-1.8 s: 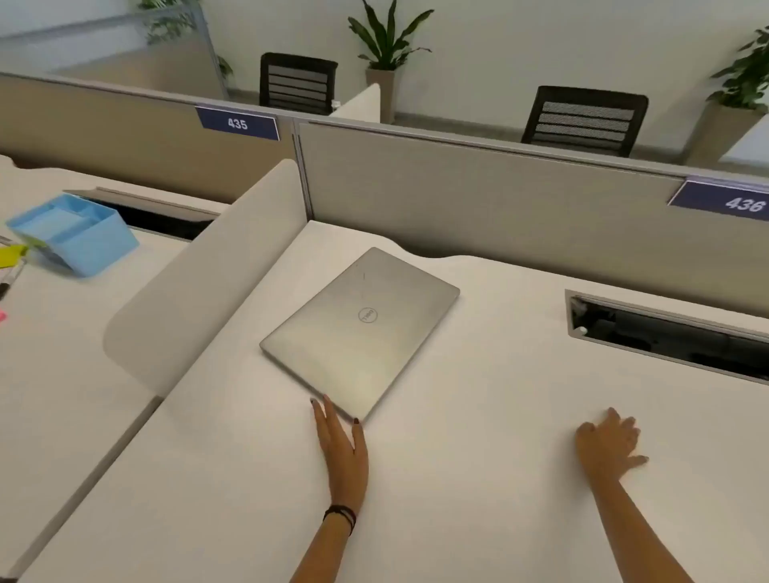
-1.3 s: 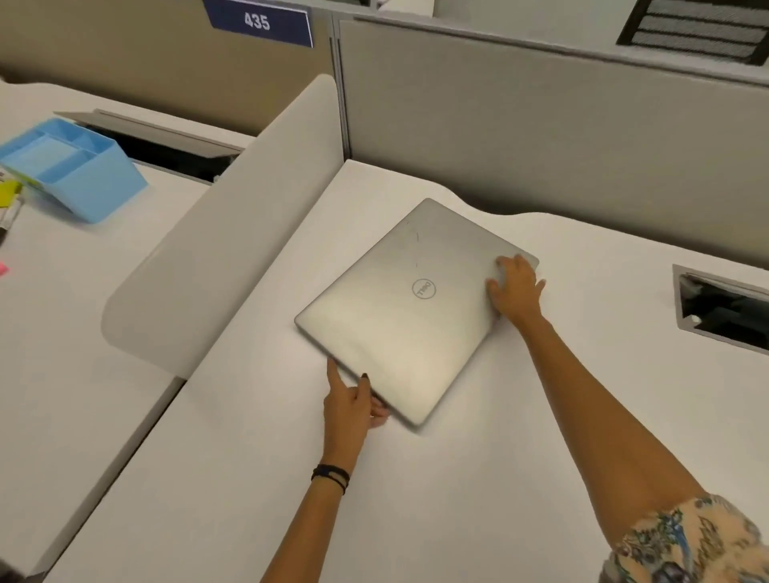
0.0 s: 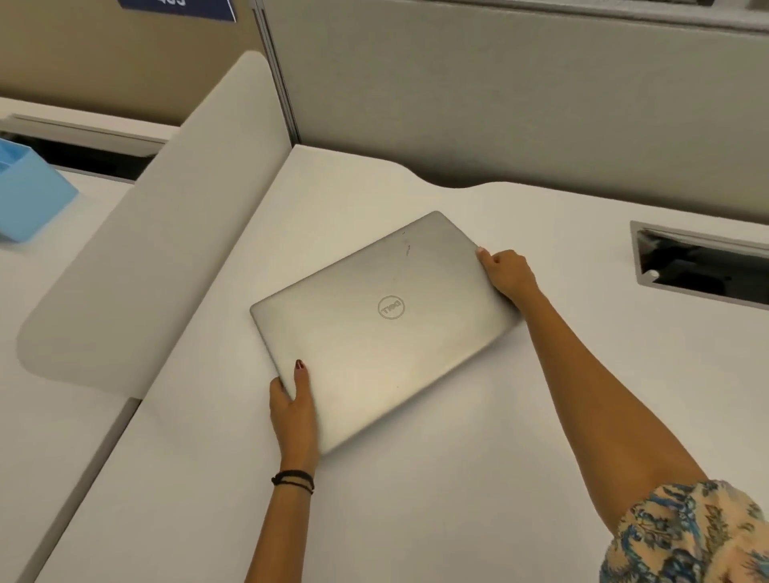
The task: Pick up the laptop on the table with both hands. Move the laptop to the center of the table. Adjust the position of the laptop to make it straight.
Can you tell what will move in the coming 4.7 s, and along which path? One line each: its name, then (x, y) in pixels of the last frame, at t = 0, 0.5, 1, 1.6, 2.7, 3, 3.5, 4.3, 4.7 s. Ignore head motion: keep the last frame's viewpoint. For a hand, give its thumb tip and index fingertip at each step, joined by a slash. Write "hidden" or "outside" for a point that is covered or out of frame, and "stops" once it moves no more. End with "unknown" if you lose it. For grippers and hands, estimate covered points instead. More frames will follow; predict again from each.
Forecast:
silver Dell laptop: (389, 320) (506, 437) outside outside outside outside outside outside outside
left hand: (299, 361)/(301, 366) (373, 407)/(367, 413) (554, 518)/(527, 528) outside outside outside (637, 582)/outside (662, 573)/(636, 512) (663, 573)/(604, 505)
right hand: (480, 249)/(497, 277) (626, 390)/(640, 436) outside outside outside outside outside outside outside

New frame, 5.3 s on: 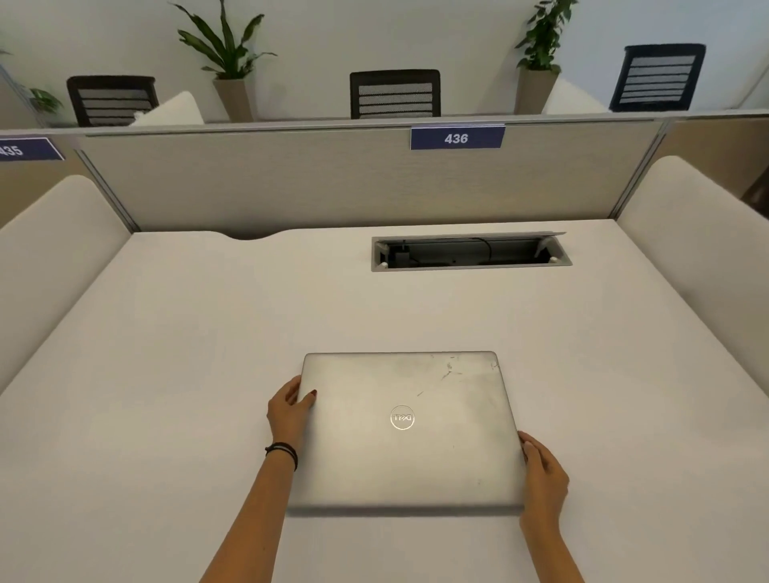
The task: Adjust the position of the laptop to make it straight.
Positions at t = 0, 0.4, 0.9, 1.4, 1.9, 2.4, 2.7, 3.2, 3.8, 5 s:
silver Dell laptop: (404, 426) (399, 419) (399, 414) (395, 402) (394, 403) (394, 402) (392, 402) (387, 408) (389, 390) (389, 394)
left hand: (316, 394)/(302, 379) (309, 399)/(298, 380) (307, 392)/(300, 374) (302, 376)/(297, 360) (303, 360)/(299, 348) (301, 379)/(294, 378) (294, 391)/(280, 420) (280, 411)/(270, 441) (287, 404)/(277, 432) (278, 413)/(276, 437)
right hand: (528, 448)/(517, 434) (521, 440)/(513, 425) (520, 436)/(513, 424) (518, 424)/(504, 412) (510, 425)/(503, 411) (515, 426)/(504, 428) (519, 442)/(515, 466) (499, 458)/(509, 488) (497, 423)/(511, 449) (493, 420)/(514, 445)

